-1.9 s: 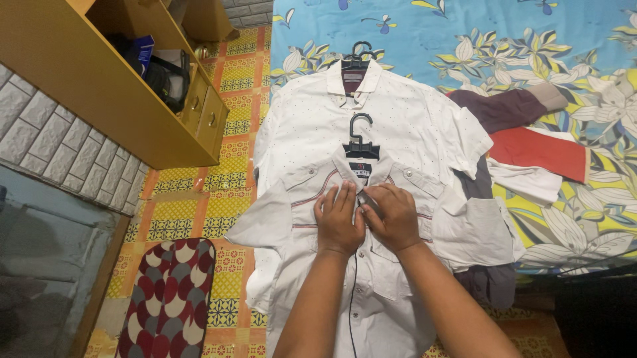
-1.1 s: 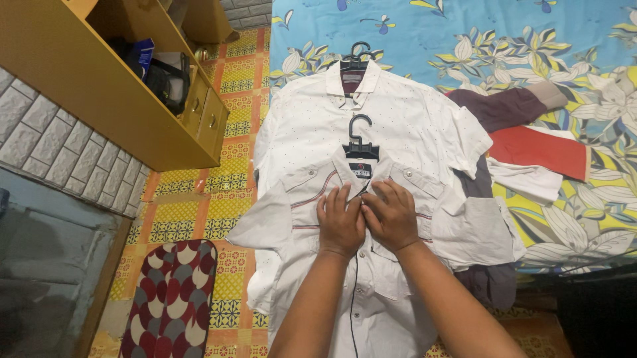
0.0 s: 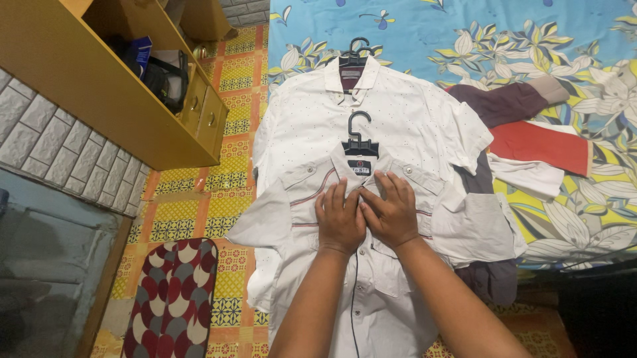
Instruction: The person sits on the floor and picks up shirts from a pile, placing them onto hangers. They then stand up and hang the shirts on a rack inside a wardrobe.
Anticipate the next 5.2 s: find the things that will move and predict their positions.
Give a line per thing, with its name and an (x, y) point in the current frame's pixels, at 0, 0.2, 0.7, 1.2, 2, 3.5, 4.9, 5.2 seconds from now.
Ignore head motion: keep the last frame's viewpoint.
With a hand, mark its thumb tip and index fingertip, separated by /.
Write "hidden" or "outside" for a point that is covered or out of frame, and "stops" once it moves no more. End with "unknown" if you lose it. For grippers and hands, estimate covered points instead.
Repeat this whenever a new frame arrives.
right hand: (363, 205)/(361, 188) (363, 205)/(363, 188) (394, 152)/(379, 144) (386, 146)/(382, 146) (395, 174)/(408, 149) unknown

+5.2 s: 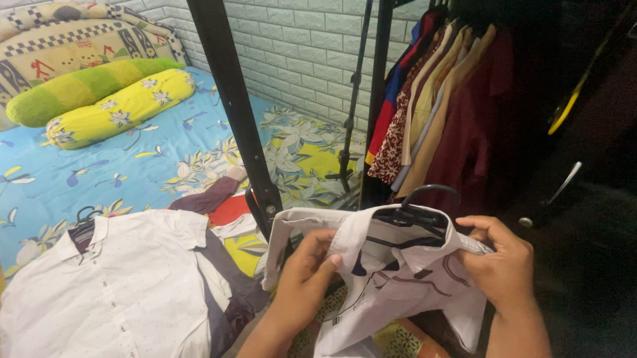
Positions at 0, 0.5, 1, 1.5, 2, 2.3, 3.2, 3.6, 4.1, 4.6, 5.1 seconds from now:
light grey shirt with red trim on a black hanger: (398, 293) (360, 309) outside outside outside (324, 333) (467, 194) (491, 177) (478, 156) (462, 150) (478, 134)
left hand: (340, 259)/(345, 239) (251, 289)/(232, 259) outside outside outside (244, 335)/(255, 333) (460, 200)/(459, 196) (494, 145)/(496, 107) (444, 120)/(440, 92) (416, 120)/(413, 95) (386, 173)/(383, 141)
right hand: (458, 245)/(463, 219) (429, 244)/(422, 219) (271, 259)/(256, 233) (192, 310)/(180, 275) (313, 291)/(307, 268) (383, 254)/(392, 245) (457, 175)/(481, 146) (523, 78)/(530, 76) (524, 44)/(530, 42) (451, 67)/(475, 37) (440, 173)/(465, 143)

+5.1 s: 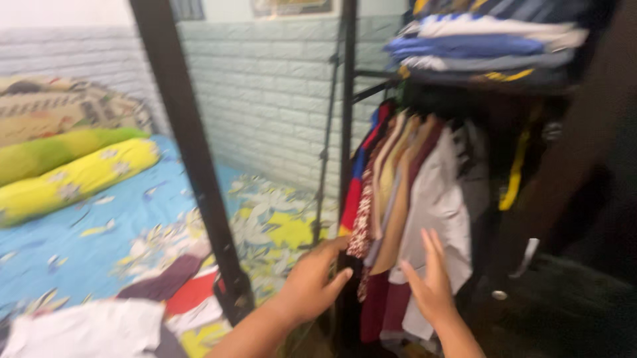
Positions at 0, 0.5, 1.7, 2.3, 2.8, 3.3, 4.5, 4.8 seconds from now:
white dotted short-sleeve shirt on a black hanger: (85, 333) (85, 333) outside outside outside outside outside outside
left hand: (349, 272)/(345, 237) outside outside outside outside outside outside outside
right hand: (405, 263)/(425, 231) (314, 341)/(318, 314) outside outside outside outside outside outside

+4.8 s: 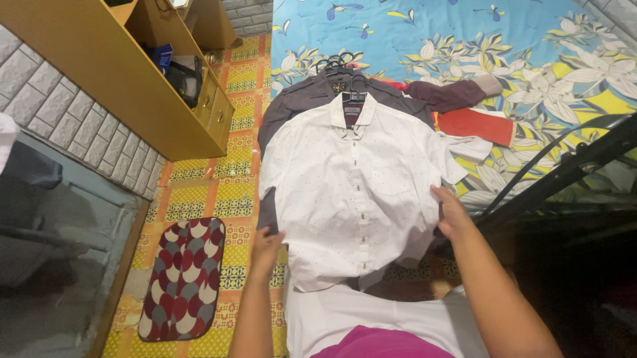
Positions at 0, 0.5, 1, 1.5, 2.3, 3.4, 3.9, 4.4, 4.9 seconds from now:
white dotted short-sleeve shirt on a black hanger: (358, 189) (348, 196) (348, 204) (349, 195) stops
left hand: (284, 232)/(270, 227) (255, 251)/(254, 249) (323, 208)/(305, 190) (336, 175)/(314, 160) (335, 174)/(314, 158) (339, 140)/(330, 135) (350, 154)/(343, 144) (353, 145)/(342, 132) (349, 143)/(346, 137)
right hand: (432, 189)/(425, 181) (456, 176)/(446, 180) (460, 188)/(457, 188) (428, 144)/(435, 144) (363, 175)/(368, 150) stops

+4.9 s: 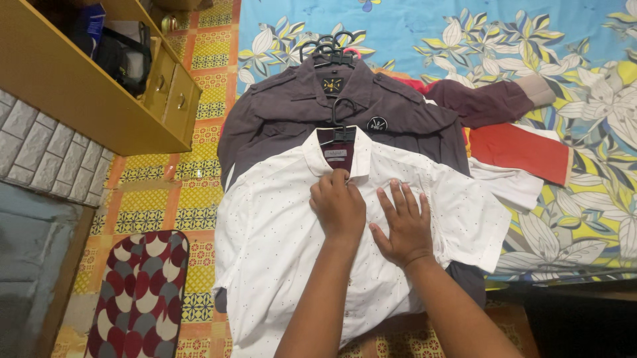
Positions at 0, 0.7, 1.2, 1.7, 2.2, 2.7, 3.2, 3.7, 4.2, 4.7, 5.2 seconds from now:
left hand: (351, 184)/(348, 176) (342, 179)/(344, 172) (340, 181)/(342, 168) (334, 182)/(332, 179) (356, 210)/(336, 185) (353, 214)/(333, 183) (353, 218)/(334, 184) (352, 216)/(333, 183) (351, 216)/(333, 184) (350, 214)/(332, 182) (355, 211)/(337, 182)
right hand: (373, 225)/(381, 189) (374, 225)/(383, 190) (373, 226)/(381, 190) (373, 225)/(380, 191) (372, 226)/(381, 191) (371, 225)/(380, 191) (424, 205)/(440, 170) (475, 198)/(491, 202) (396, 224)/(407, 192) (430, 204)/(448, 169) (367, 218)/(372, 186)

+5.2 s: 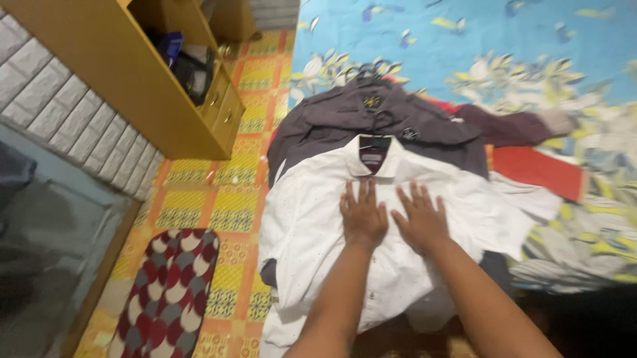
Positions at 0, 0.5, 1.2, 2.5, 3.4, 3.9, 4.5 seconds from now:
left hand: (383, 204)/(370, 179) (270, 240)/(257, 244) (280, 220)/(254, 207) (328, 226)/(306, 200) (324, 223)/(303, 198) (321, 225)/(301, 202) (294, 285)/(279, 283)
right hand: (393, 213)/(400, 185) (363, 219)/(369, 190) (364, 219)/(369, 191) (363, 221)/(369, 192) (362, 221)/(369, 191) (458, 252)/(463, 244) (477, 269)/(475, 271)

